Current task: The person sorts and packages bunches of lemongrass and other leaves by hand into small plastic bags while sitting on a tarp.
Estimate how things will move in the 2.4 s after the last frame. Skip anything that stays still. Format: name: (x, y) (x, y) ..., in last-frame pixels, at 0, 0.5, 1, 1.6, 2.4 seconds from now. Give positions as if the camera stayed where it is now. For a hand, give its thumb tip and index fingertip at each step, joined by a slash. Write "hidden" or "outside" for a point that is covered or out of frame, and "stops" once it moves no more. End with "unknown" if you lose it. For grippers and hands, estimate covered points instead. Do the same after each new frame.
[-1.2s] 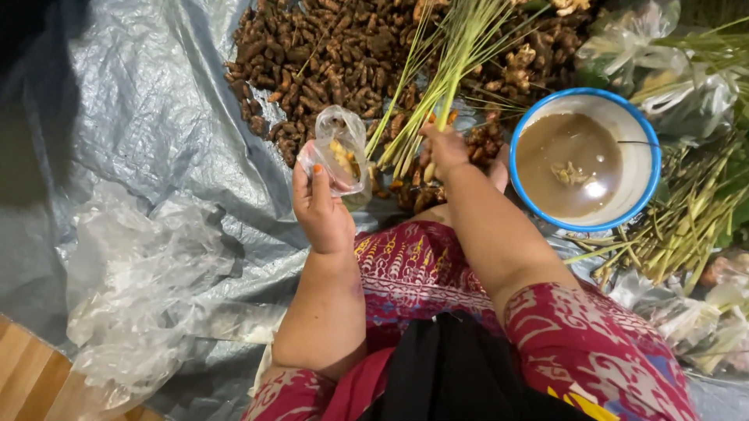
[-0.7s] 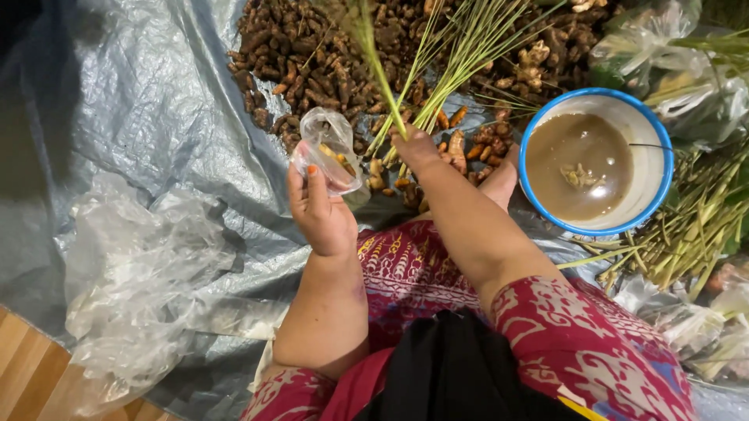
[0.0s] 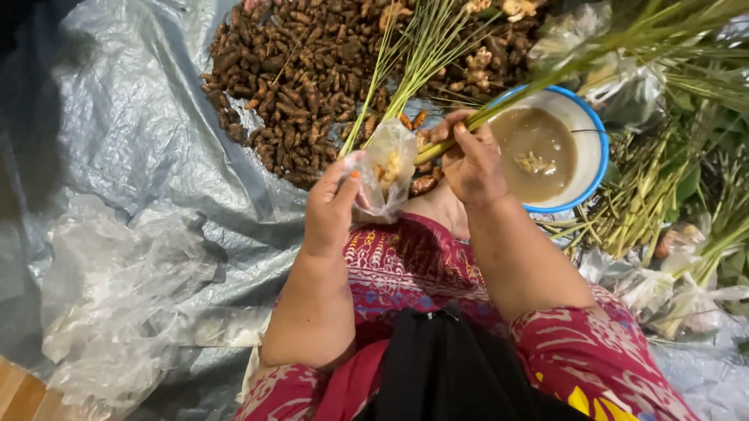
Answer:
small clear plastic bag of spices: (384, 170) (293, 149) (347, 155) (369, 163) (384, 320)
small bunch of lemongrass stalks: (538, 84) (425, 83) (422, 73) (526, 108) (436, 308)
left hand: (354, 173)/(353, 151) (295, 165)/(292, 146) (308, 162)/(307, 146) (349, 185)/(352, 163) (337, 348)/(347, 325)
right hand: (458, 123)/(453, 116) (405, 132)/(407, 138) (400, 124)/(404, 133) (504, 153)/(495, 138) (394, 323)/(386, 309)

